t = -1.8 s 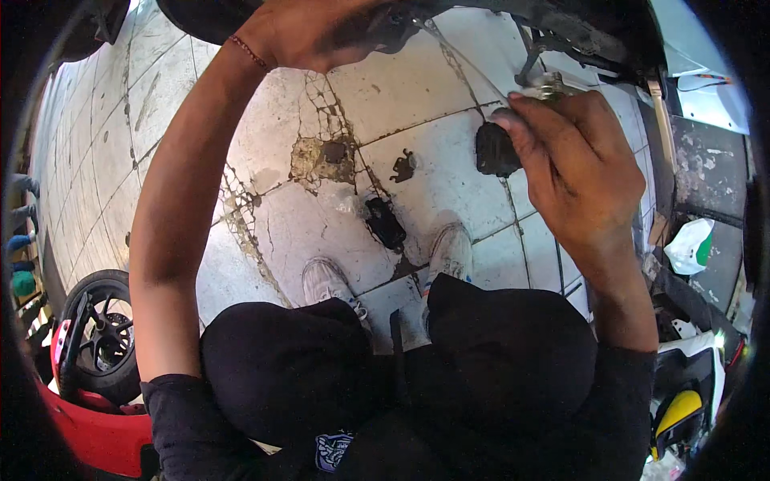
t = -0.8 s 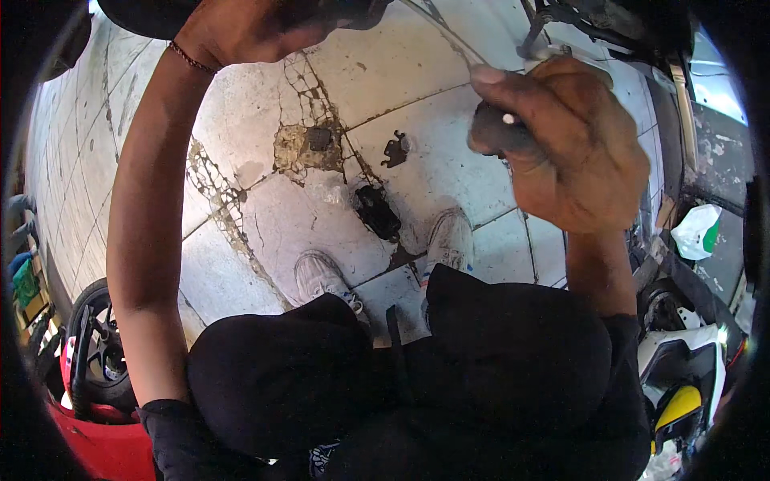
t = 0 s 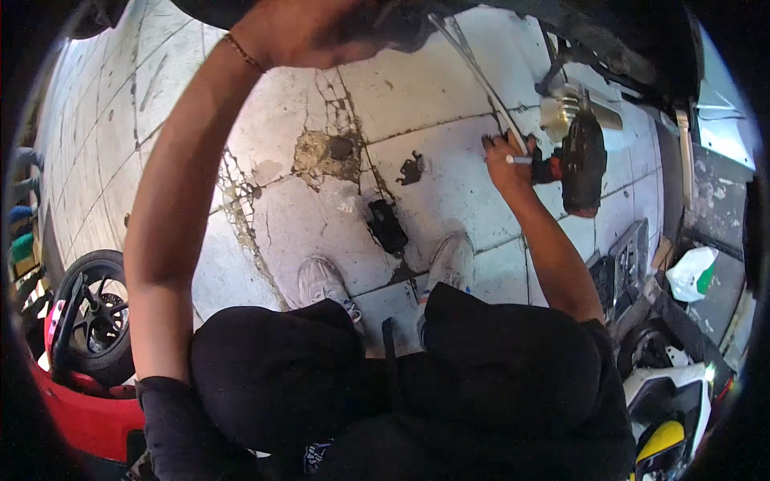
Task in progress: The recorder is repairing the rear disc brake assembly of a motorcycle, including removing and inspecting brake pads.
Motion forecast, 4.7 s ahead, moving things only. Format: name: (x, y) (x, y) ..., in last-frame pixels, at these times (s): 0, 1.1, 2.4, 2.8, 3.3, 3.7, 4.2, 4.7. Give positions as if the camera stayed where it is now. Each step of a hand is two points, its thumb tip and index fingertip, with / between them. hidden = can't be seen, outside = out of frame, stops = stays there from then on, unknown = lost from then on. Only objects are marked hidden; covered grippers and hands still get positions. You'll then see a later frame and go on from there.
black brake caliper: (403, 26) (427, 22) (458, 36) (453, 40) (453, 39) (439, 44) (435, 56) (432, 51)
long silver hex key: (491, 90) (540, 83) (570, 100) (531, 82) (564, 92) (537, 102) (522, 118) (524, 120)
metal brake pad pin: hidden (454, 39) (485, 47) (478, 44) (478, 41) (464, 51) (446, 63) (450, 64)
left hand: (368, 43)/outside (410, 41)/outside (438, 61)/outside (436, 65)/(472, 1) (420, 67)/(463, 2) (408, 73)/(452, 1) (403, 79)/(451, 13) (398, 78)/(467, 42)
right hand: (492, 148)/(490, 139) (491, 67)/(469, 56) (486, 64)/(504, 46) (476, 74)/(498, 47) (477, 54)/(493, 38) (468, 63)/(479, 55) (488, 128)/(504, 105) (572, 202)/(556, 102)

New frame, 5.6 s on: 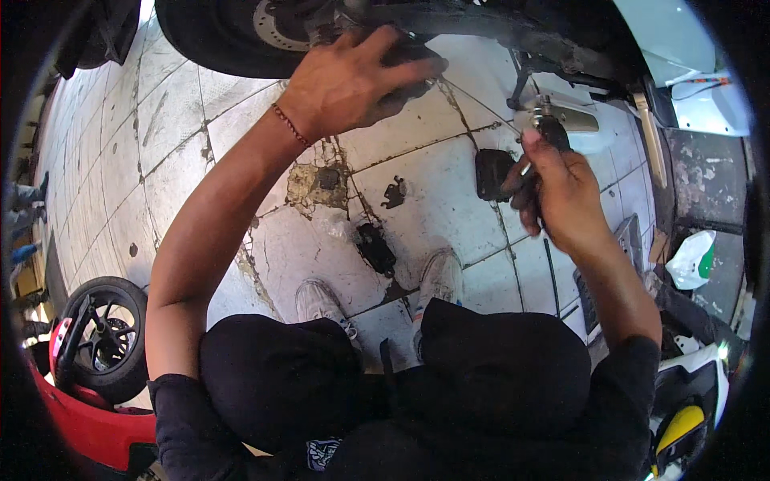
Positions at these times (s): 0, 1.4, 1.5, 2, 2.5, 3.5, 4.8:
black brake caliper: (411, 65) (411, 67) (410, 65) (394, 71) (390, 58) (407, 70) (394, 74)
long silver hex key: (491, 111) (477, 141) (477, 140) (438, 102) (438, 95) (454, 107) (421, 125)
metal brake pad pin: hidden hidden hidden (401, 94) (408, 93) (422, 91) (392, 103)
left hand: (387, 97)/(436, 63) (387, 101)/(438, 85) (389, 101)/(438, 80) (375, 93)/(428, 72) (371, 86)/(420, 62) (389, 33)/(413, 54) (405, 47)/(399, 46)
right hand: (526, 129)/(510, 180) (497, 190)/(508, 202) (493, 200)/(496, 198) (456, 104)/(438, 123) (445, 97)/(429, 113) (473, 117)/(445, 127) (424, 138)/(408, 153)

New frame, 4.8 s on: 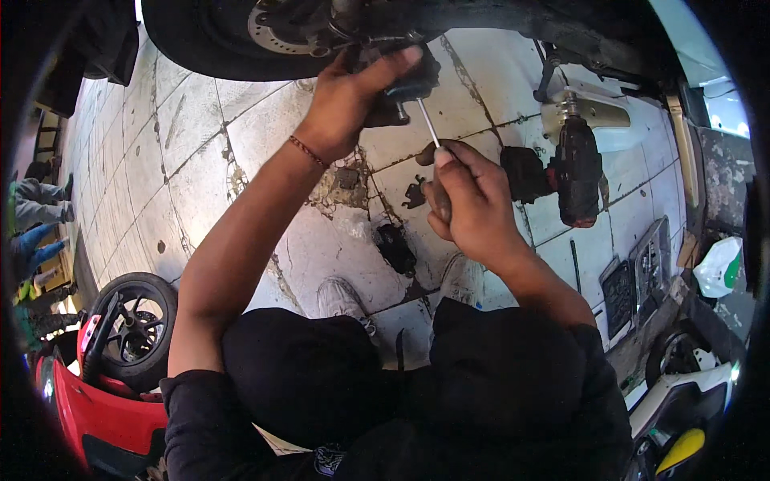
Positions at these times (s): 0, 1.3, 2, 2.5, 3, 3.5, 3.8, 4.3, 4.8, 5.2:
black brake caliper: (403, 79) (407, 84) (409, 86) (395, 90) (395, 92) (396, 92) (413, 71) (420, 70) (413, 71) (412, 68)
long silver hex key: (433, 135) (390, 177) hidden hidden (452, 55) (464, 142) (456, 170) (444, 148) (440, 136) (440, 133)
black T-handle socket wrench: hidden (465, 259) (403, 233) (493, 229) (539, 272) stops
metal brake pad pin: (402, 111) (377, 115) (374, 121) (369, 126) (364, 131) (381, 125) hidden hidden hidden hidden
left hand: (410, 50)/(408, 46) (402, 62)/(406, 38) (393, 67)/(401, 44) (384, 71)/(389, 40) (393, 75)/(389, 45) (400, 62)/(395, 40) (413, 41)/(400, 32) (418, 39)/(406, 31) (416, 31)/(412, 26) (406, 47)/(382, 30)
right hand: (436, 150)/(421, 164) (499, 275)/(496, 256) (453, 238)/(448, 224) (486, 220)/(488, 210) (457, 65)/(470, 71) (469, 137)/(461, 146) (474, 203)/(464, 187) (457, 176)/(452, 161) (448, 159)/(446, 141) (449, 158)/(449, 138)

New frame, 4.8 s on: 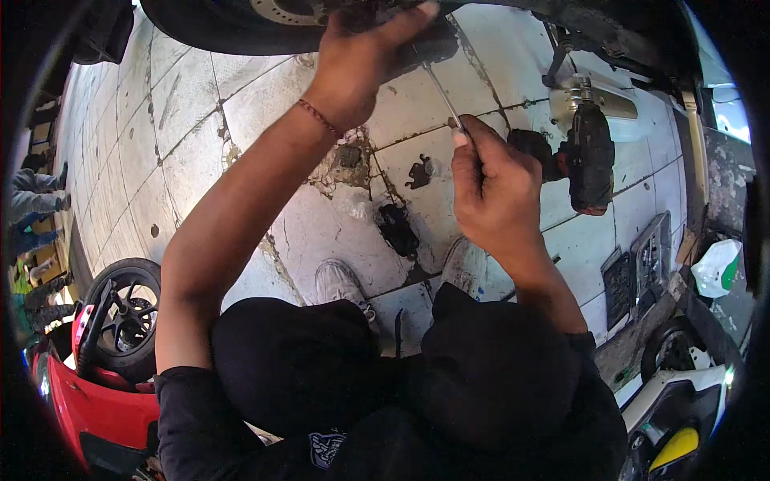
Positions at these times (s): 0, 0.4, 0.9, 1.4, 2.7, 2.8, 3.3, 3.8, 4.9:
black brake caliper: (423, 43) (421, 40) (427, 42) (439, 40) (439, 35) (443, 36) (444, 35) (437, 34) (414, 64)
long silver hex key: (451, 111) (452, 108) (461, 94) (467, 107) (478, 116) (481, 119) (484, 113) (477, 116) (486, 69)
left hand: (428, 1)/outside (416, 17)/(389, 2) (420, 59)/(451, 8) (421, 51)/(452, 11) (430, 51)/(451, 9) (434, 51)/(456, 9) (435, 49)/(454, 6) (428, 54)/(451, 6) (393, 89)/(437, 17)
right hand: (459, 136)/(458, 117) (461, 134)/(461, 113) (476, 125)/(474, 101) (490, 111)/(465, 117) (500, 189)/(509, 168) (509, 183)/(505, 173) (537, 160)/(508, 168) (510, 163)/(498, 160) (562, 156)/outside

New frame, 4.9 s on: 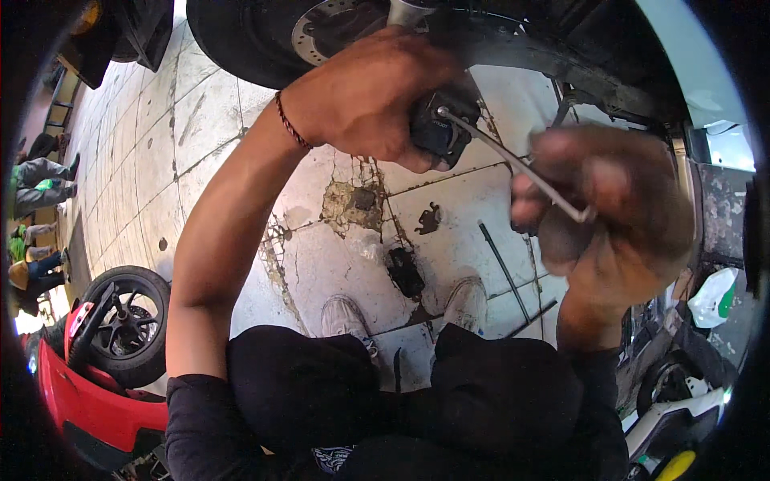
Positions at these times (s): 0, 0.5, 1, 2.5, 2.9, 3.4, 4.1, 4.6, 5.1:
black brake caliper: (443, 125) (453, 109) (448, 123) (456, 122) (455, 121) (466, 114) (454, 108) (444, 116) (461, 93)
long silver hex key: (520, 164) (540, 100) (488, 180) (491, 134) (469, 128) (473, 126) (459, 157) (482, 131) (492, 124)
metal brake pad pin: (442, 112) (456, 89) (444, 118) (451, 111) hidden hidden hidden hidden hidden
left hand: (423, 147)/(465, 84) (436, 150)/(480, 82) (423, 150)/(467, 83) (441, 142)/(474, 74) (435, 146)/(465, 78) (452, 133)/(476, 71) (448, 143)/(453, 72) (441, 147)/(428, 77) (397, 32)/(435, 38)
right hand: (562, 222)/(590, 114) (597, 120)/(620, 147) (506, 249)/(506, 201) (508, 139)/(490, 117) (492, 133)/(471, 111) (469, 147)/(474, 135) (453, 164)/(454, 153) (440, 139)/(496, 62) (490, 89)/(485, 80)

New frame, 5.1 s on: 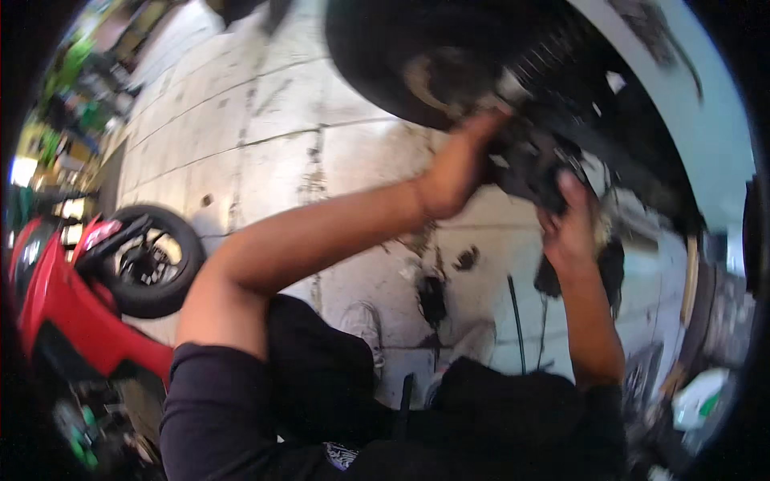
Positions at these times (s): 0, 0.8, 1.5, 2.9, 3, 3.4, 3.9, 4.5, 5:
black brake caliper: (534, 166) (522, 172) (522, 174) (523, 182) (513, 180) (514, 177) (522, 180) (517, 175) (517, 175)
long silver hex key: (551, 198) (567, 193) (570, 188) (554, 195) (554, 203) (565, 189) (527, 243) (543, 182) (543, 227)
left hand: (504, 104)/(527, 115) (524, 120)/(540, 133) (515, 119)/(533, 131) (516, 128)/(531, 137) (507, 128)/(524, 135) (504, 128)/(520, 133) (516, 130)/(533, 136) (505, 119)/(527, 130) (508, 126)/(522, 130)
right hand: (557, 169)/(554, 158) (579, 208)/(574, 180) (570, 197)/(578, 180) (592, 200)/(595, 188) (562, 227)/(568, 211) (547, 219)/(546, 179) (522, 261)/(520, 233) (561, 178)/(574, 162) (539, 246)/(540, 226)

